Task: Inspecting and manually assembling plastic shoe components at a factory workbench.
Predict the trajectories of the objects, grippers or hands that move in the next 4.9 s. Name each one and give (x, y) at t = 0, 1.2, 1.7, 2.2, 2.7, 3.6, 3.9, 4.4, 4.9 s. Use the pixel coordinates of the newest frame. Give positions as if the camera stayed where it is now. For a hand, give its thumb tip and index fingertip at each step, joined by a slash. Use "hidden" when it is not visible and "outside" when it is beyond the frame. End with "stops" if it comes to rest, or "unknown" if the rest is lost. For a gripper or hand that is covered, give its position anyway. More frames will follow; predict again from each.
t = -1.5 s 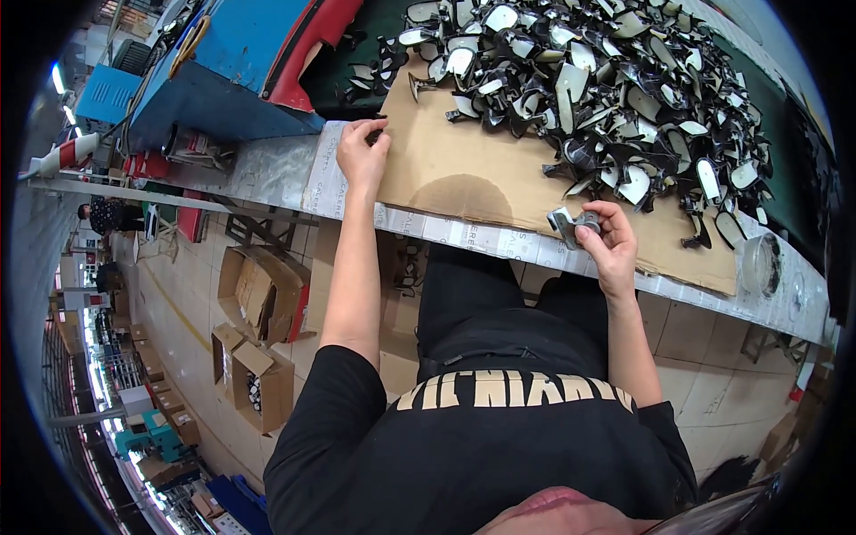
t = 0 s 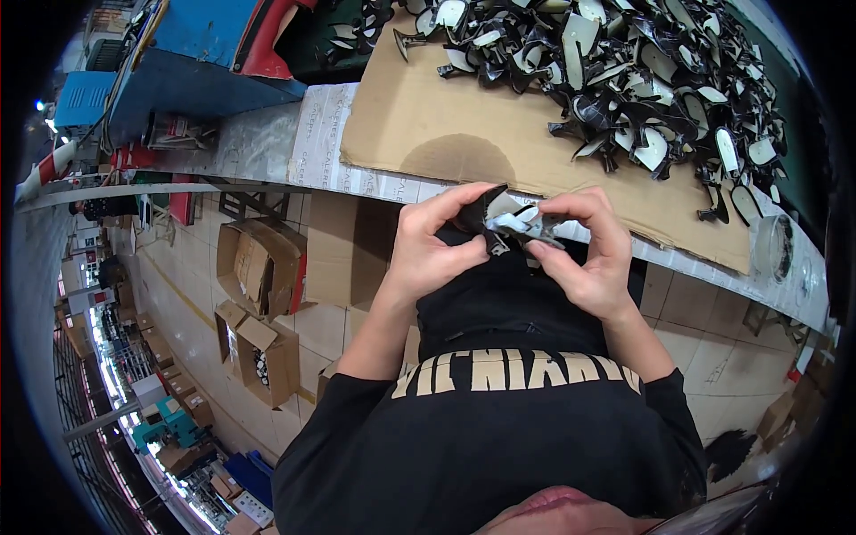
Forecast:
small metal scraper tool: (527, 226) (579, 185) (540, 210) (620, 194) (605, 200) (567, 214) (594, 218) (593, 188) (574, 210)
black and white plastic shoe heel: (490, 215) (430, 210) (450, 224) hidden hidden hidden hidden hidden hidden
black and white plastic shoe heel: (570, 130) (570, 130) (570, 130) (570, 130) (556, 119) (534, 189) (545, 196) (538, 207) (524, 200)
left hand: (488, 239)/(492, 187) (438, 242)/(427, 186) (441, 252)/(448, 203) (504, 177)/(512, 148) (548, 135)/(554, 118) (509, 193)/(519, 169) (520, 199)/(531, 177) (514, 214)/(522, 189) (499, 201)/(512, 184)
right hand: (537, 244)/(548, 208) (580, 199)/(596, 173) (549, 224)/(562, 193) (633, 197)/(637, 173) unknown

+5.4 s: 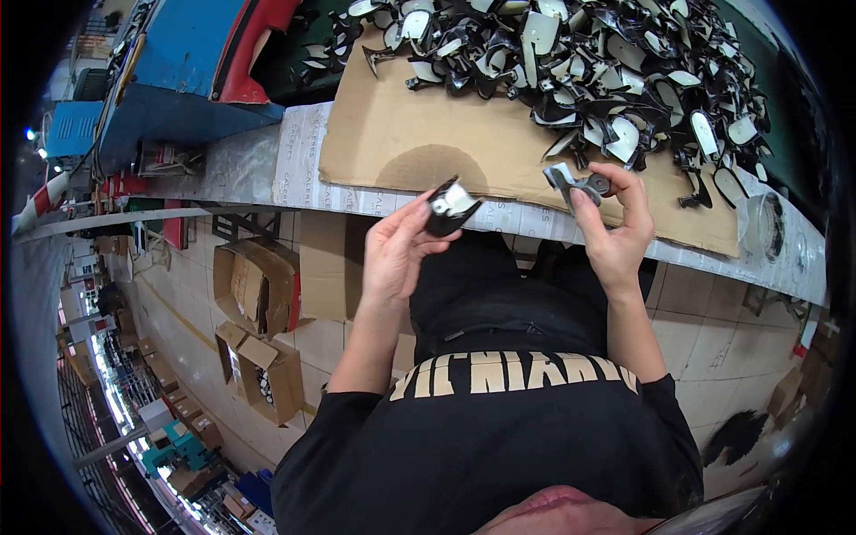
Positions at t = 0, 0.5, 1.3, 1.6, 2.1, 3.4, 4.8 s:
small metal scraper tool: (575, 185) (591, 184) (589, 189) (575, 204) (519, 221) (538, 216) (540, 197)
black and white plastic shoe heel: hidden hidden (457, 157) (477, 174) (495, 208) (486, 214) hidden
black and white plastic shoe heel: hidden hidden (459, 117) (459, 117) (459, 117) (459, 117) (489, 192)
left hand: (417, 209)/(433, 193) (444, 171)/(440, 149) (465, 163)/(456, 149) (479, 195)/(476, 174) (498, 232)/(483, 175) (489, 244)/(478, 186) (466, 202)/(481, 182)
right hand: (578, 194)/(594, 170) (599, 186)/(604, 164) (599, 193)/(602, 169) (584, 209)/(590, 180) (530, 237)/(543, 209) (543, 229)/(559, 204) (550, 215)/(566, 181)

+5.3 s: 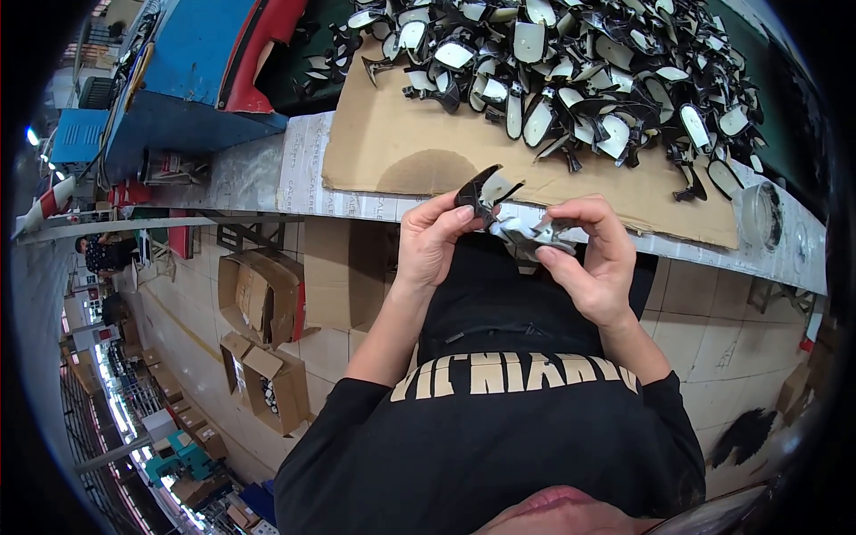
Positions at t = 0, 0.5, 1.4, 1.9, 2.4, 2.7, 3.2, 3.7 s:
small metal scraper tool: (530, 235) (536, 201) (565, 177) (572, 183) (563, 194) (522, 206) (528, 232) (534, 203)
black and white plastic shoe heel: (486, 194) (498, 217) (420, 233) hidden hidden hidden hidden hidden
black and white plastic shoe heel: (429, 95) (429, 95) (429, 95) (429, 95) (463, 146) (484, 203) (484, 207) (494, 224)
left hand: (464, 213)/(474, 190) (475, 230)/(481, 210) (385, 224)/(403, 210) (419, 131)/(410, 124) (469, 159)/(459, 139) (496, 225)/(476, 171) (492, 230)/(476, 177) (488, 246)/(492, 193)
right hand: (540, 245)/(554, 210) (545, 216)/(560, 187) (571, 188)/(584, 164) (580, 186)/(585, 163) (571, 198)/(575, 170) (533, 223)/(546, 193) (540, 245)/(551, 211) (540, 216)/(552, 190)

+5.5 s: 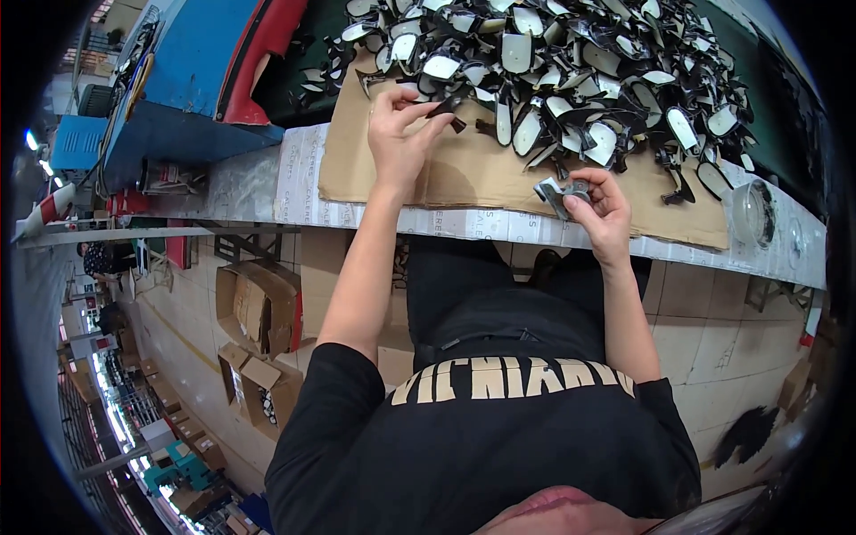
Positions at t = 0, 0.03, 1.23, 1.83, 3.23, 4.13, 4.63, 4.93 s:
small metal scraper tool: (562, 194) (561, 195) (520, 222) (536, 211) (559, 196) (515, 206) (500, 227) (515, 236)
black and white plastic shoe heel: (448, 107) (448, 109) (489, 210) (484, 217) hidden hidden hidden hidden
black and white plastic shoe heel: (409, 96) (409, 96) (409, 96) (409, 96) (406, 99) (460, 189) (476, 216) (470, 215)
left hand: (439, 117)/(440, 107) (438, 120)/(436, 112) (474, 228)/(480, 201) (470, 235)/(474, 209) (402, 115)/(398, 102) (470, 209)/(453, 173) (485, 239)/(461, 184) (476, 234)/(458, 185)
right hand: (565, 199)/(571, 175) (567, 199)/(572, 175) (534, 234)/(545, 205) (538, 225)/(552, 197) (566, 201)/(572, 176) (519, 221)/(532, 190) (513, 242)/(521, 210) (525, 253)/(532, 214)

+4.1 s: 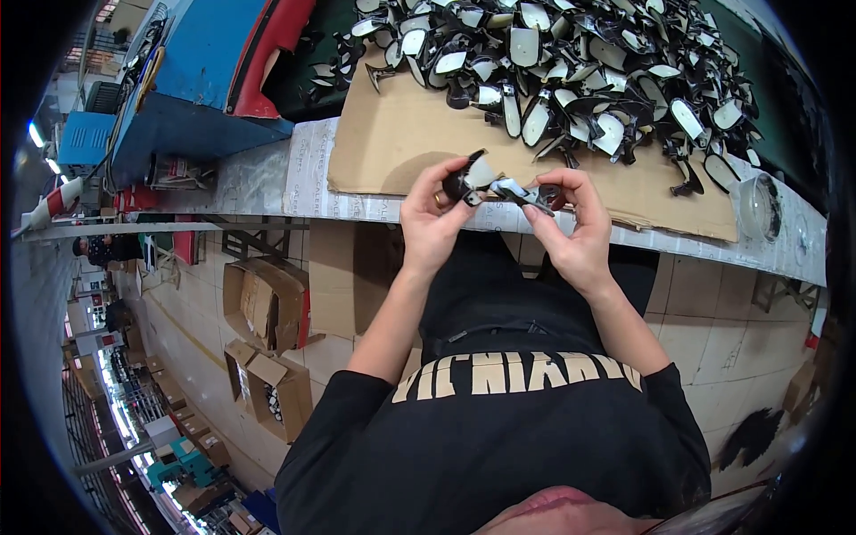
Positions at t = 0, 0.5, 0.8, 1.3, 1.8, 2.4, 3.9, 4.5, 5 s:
small metal scraper tool: (524, 195) (510, 214) (525, 223) (530, 193) (522, 210) (568, 177) (565, 187) (512, 212) (521, 218)
black and white plastic shoe heel: (469, 178) (485, 203) (480, 203) (495, 215) (479, 208) (385, 256) hidden hidden hidden
black and white plastic shoe heel: (490, 98) (490, 98) (490, 98) (490, 98) (490, 98) (490, 98) (462, 168) (487, 208) (485, 214)
left hand: (479, 199)/(462, 163) (495, 228)/(470, 173) (486, 224)/(468, 175) (490, 244)/(479, 191) (483, 236)/(468, 183) (376, 269)/(373, 238) (454, 180)/(447, 161) (490, 233)/(475, 179) (486, 243)/(476, 189)
right hand: (528, 210)/(541, 179) (523, 230)/(530, 197) (535, 240)/(542, 201) (534, 211)/(544, 178) (529, 222)/(538, 193) (573, 177)/(576, 158) (571, 189)/(573, 166) (529, 227)/(533, 198) (535, 237)/(537, 199)

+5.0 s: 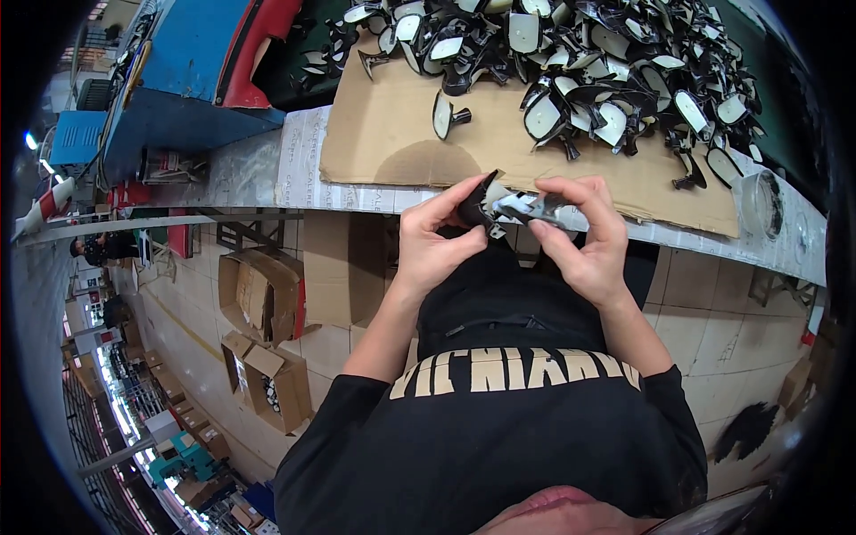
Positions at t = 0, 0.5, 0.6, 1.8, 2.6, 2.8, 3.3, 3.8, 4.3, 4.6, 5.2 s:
small metal scraper tool: (523, 209) (540, 186) (531, 200) (572, 179) (511, 200) (524, 207) (532, 176) (530, 185) (578, 165) (582, 178) (582, 171)
black and white plastic shoe heel: (445, 116) (445, 116) (445, 116) (451, 117) (489, 181) (482, 180) (497, 199) (483, 188) (371, 240) hidden hidden
black and white plastic shoe heel: (542, 116) (542, 116) (542, 116) (542, 116) (542, 116) (542, 116) (542, 116) (542, 116) (542, 116) (542, 116) (499, 115)
left hand: (485, 233)/(476, 177) (479, 240)/(474, 186) (479, 238)/(472, 184) (440, 132)/(436, 117) (459, 190)/(459, 172) (453, 188)/(453, 171) (468, 208)/(471, 185) (455, 201)/(458, 179) (352, 228)/(356, 216) (439, 172)/(434, 153) (483, 127)/(491, 116)
right hand: (536, 229)/(540, 190) (543, 204)/(555, 167) (537, 213)/(548, 176) (580, 178)/(579, 153) (525, 218)/(533, 187) (531, 230)/(540, 195) (543, 190)/(553, 161) (535, 199)/(544, 170) (584, 169)/(590, 144) (591, 179)/(593, 155) (589, 177)/(592, 152)

